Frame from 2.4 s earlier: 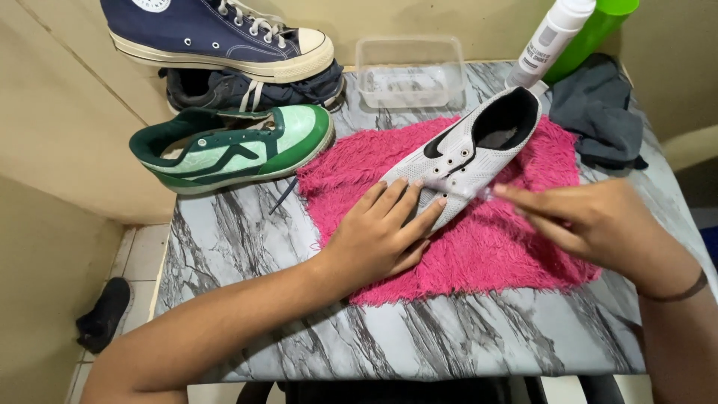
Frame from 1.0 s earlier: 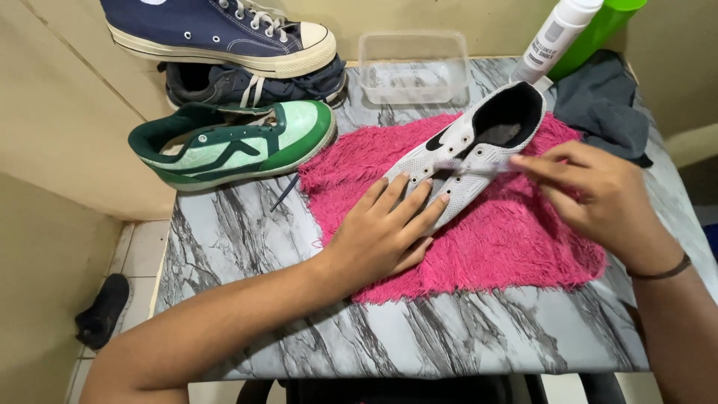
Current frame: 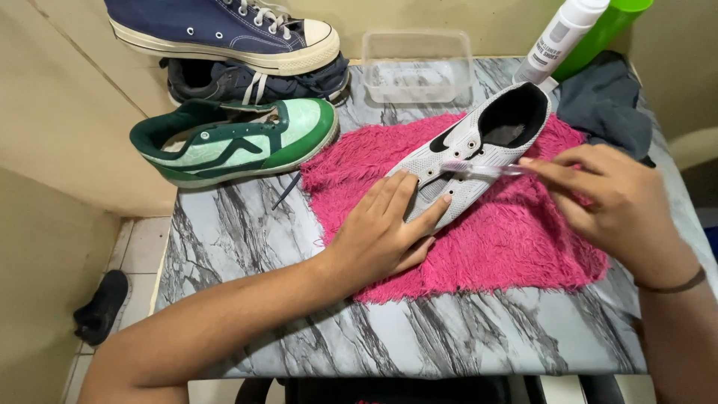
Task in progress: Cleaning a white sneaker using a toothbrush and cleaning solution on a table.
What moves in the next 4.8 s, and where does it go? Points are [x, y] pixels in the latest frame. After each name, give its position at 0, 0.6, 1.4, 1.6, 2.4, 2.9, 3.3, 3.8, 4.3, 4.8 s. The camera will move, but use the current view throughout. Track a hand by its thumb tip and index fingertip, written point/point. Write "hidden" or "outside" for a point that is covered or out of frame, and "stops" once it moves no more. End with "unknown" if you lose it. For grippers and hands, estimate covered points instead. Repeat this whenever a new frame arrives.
clear pink toothbrush: [505, 169] [538, 146] [507, 197] [530, 171] [512, 184] [526, 141] [505, 171] [487, 177] [499, 168] [508, 164]
left hand: [431, 236]/[445, 197] [432, 240]/[448, 198] [443, 246]/[457, 210] [444, 246]/[458, 210] [445, 247]/[458, 210] [444, 250]/[460, 210] [445, 248]/[460, 209] [443, 247]/[459, 210] [441, 241]/[458, 209] [441, 239]/[458, 209]
right hand: [551, 183]/[525, 169] [574, 152]/[562, 136] [531, 208]/[531, 206] [554, 180]/[557, 174] [536, 201]/[562, 208] [565, 171]/[550, 144] [542, 202]/[517, 176] [518, 213]/[498, 182] [529, 200]/[514, 172] [545, 182]/[534, 163]

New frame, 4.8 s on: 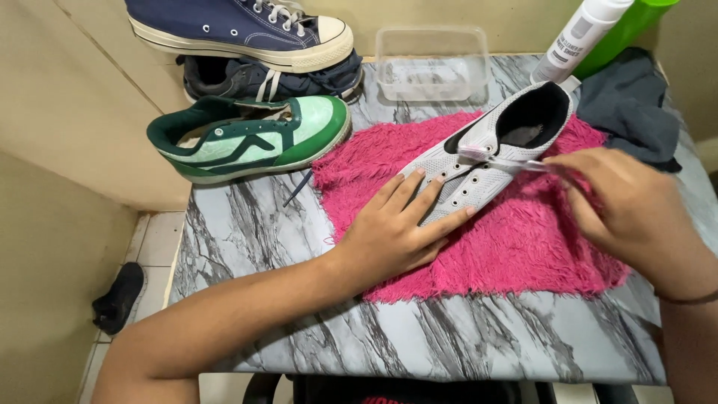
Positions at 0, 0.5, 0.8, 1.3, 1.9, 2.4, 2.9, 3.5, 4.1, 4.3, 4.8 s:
white knit sneaker: [482, 154] [481, 154] [482, 153] [482, 153] [473, 151] [467, 134] [468, 153] [471, 111] [474, 133] [481, 135] [485, 140]
clear pink toothbrush: [525, 164] [535, 143] [524, 159] [498, 189] [560, 135] [471, 175] [503, 157] [534, 146] [540, 144] [542, 138] [492, 176]
left hand: [454, 240]/[471, 210] [454, 241]/[472, 210] [454, 240]/[472, 210] [450, 240]/[473, 209] [426, 207]/[414, 127] [410, 168]/[396, 123] [421, 234]/[433, 181] [393, 161]/[389, 131] [417, 183]/[409, 130] [438, 197]/[423, 158] [446, 184]/[445, 161]
right hand: [563, 184]/[553, 164] [582, 175]/[553, 143] [567, 198]/[532, 162] [547, 216]/[507, 183] [596, 168]/[575, 130] [503, 214]/[482, 179] [540, 195]/[516, 154] [565, 183]/[551, 145] [562, 184]/[553, 140] [557, 187]/[548, 142] [532, 227]/[507, 183]

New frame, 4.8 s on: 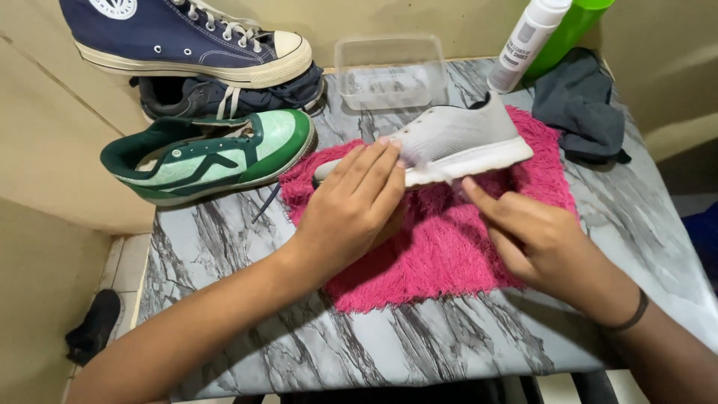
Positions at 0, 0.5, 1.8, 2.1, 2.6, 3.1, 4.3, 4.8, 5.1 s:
white knit sneaker: [438, 146] [435, 147] [435, 147] [436, 145] [433, 145] [436, 139] [435, 131] stops
clear pink toothbrush: [451, 180] [567, 87] [505, 87] [542, 121] [513, 161] [483, 163] [489, 156] [519, 137] [508, 147]
left hand: [404, 190]/[402, 168] [394, 202]/[412, 170] [386, 200]/[409, 169] [389, 192]/[409, 163] [392, 192]/[410, 163] [389, 189]/[412, 159] [413, 196]/[410, 147] [410, 191]/[409, 151] [411, 193]/[413, 154]
right hand: [492, 227]/[465, 186] [580, 123]/[579, 89] [561, 95]/[532, 71] [579, 138]/[562, 114] [559, 189]/[526, 163] [522, 200]/[498, 161] [529, 192]/[504, 155] [549, 189]/[535, 141] [542, 195]/[525, 150]

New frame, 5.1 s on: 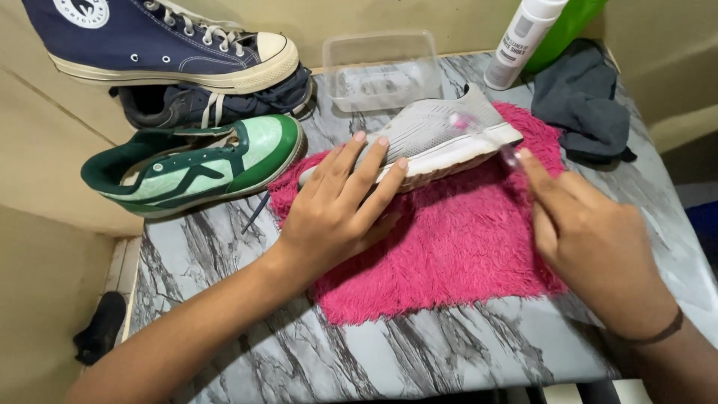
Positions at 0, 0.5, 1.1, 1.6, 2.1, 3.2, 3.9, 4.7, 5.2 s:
white knit sneaker: [424, 139] [429, 145] [433, 148] [433, 150] [426, 192] [424, 200] [412, 179] [408, 167] [408, 164]
clear pink toothbrush: [505, 150] [513, 145] [548, 121] [543, 122] [519, 133] [511, 137] [527, 174] [526, 170] [532, 143]
left hand: [402, 204]/[402, 164] [408, 212]/[405, 176] [367, 196]/[373, 180] [364, 194]/[373, 181] [371, 204]/[381, 221] [372, 204]/[376, 224] [368, 186]/[404, 192] [379, 187]/[403, 176] [372, 188]/[404, 177]
right hand: [542, 200]/[523, 154] [562, 195]/[529, 148] [573, 159]/[558, 125] [572, 165]/[555, 126] [543, 165]/[528, 147] [524, 225]/[507, 149] [570, 193]/[543, 172] [560, 189]/[535, 174] [565, 171]/[545, 156]

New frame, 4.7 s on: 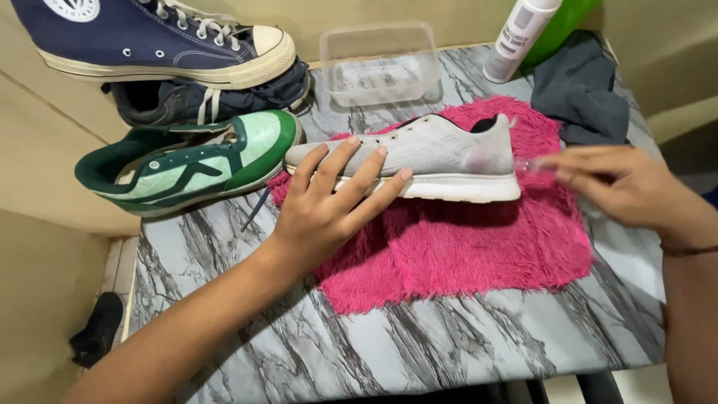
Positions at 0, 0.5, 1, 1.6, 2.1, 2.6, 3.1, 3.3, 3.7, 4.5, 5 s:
clear pink toothbrush: [527, 164] [533, 136] [464, 83] [429, 59] [568, 128] [543, 161] [531, 158] [523, 157] [558, 130] [538, 150] [533, 159]
left hand: [382, 183]/[406, 171] [375, 184]/[407, 172] [380, 198]/[405, 187] [381, 187]/[404, 185] [386, 192]/[405, 175] [379, 189]/[407, 168] [379, 176]/[407, 166] [377, 178]/[407, 166] [375, 178]/[406, 166] [374, 182]/[404, 167] [379, 184]/[405, 169]
right hand: [561, 182]/[536, 167] [567, 164]/[547, 150] [499, 101]/[493, 80] [446, 62]/[441, 50] [601, 138]/[596, 128] [579, 161]/[559, 150] [562, 165]/[546, 145] [558, 168]/[540, 147] [592, 140]/[578, 125] [567, 168]/[547, 151] [568, 174]/[551, 147]

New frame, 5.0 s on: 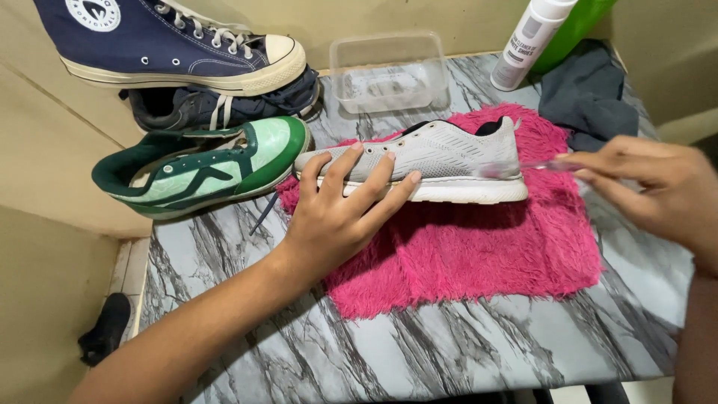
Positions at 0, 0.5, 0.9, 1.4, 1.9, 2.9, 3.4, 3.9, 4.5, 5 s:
clear pink toothbrush: [541, 166] [548, 158] [559, 133] [541, 155] [558, 139] [523, 164] [529, 154] [553, 143] [564, 129] [559, 130]
right hand: [576, 182]/[558, 155] [578, 169]/[563, 145] [584, 151]/[570, 129] [571, 180]/[554, 150] [581, 158]/[567, 134] [558, 180]/[535, 158] [562, 170]/[546, 152] [584, 161]/[569, 141] [589, 152]/[574, 133] [581, 156]/[571, 131]

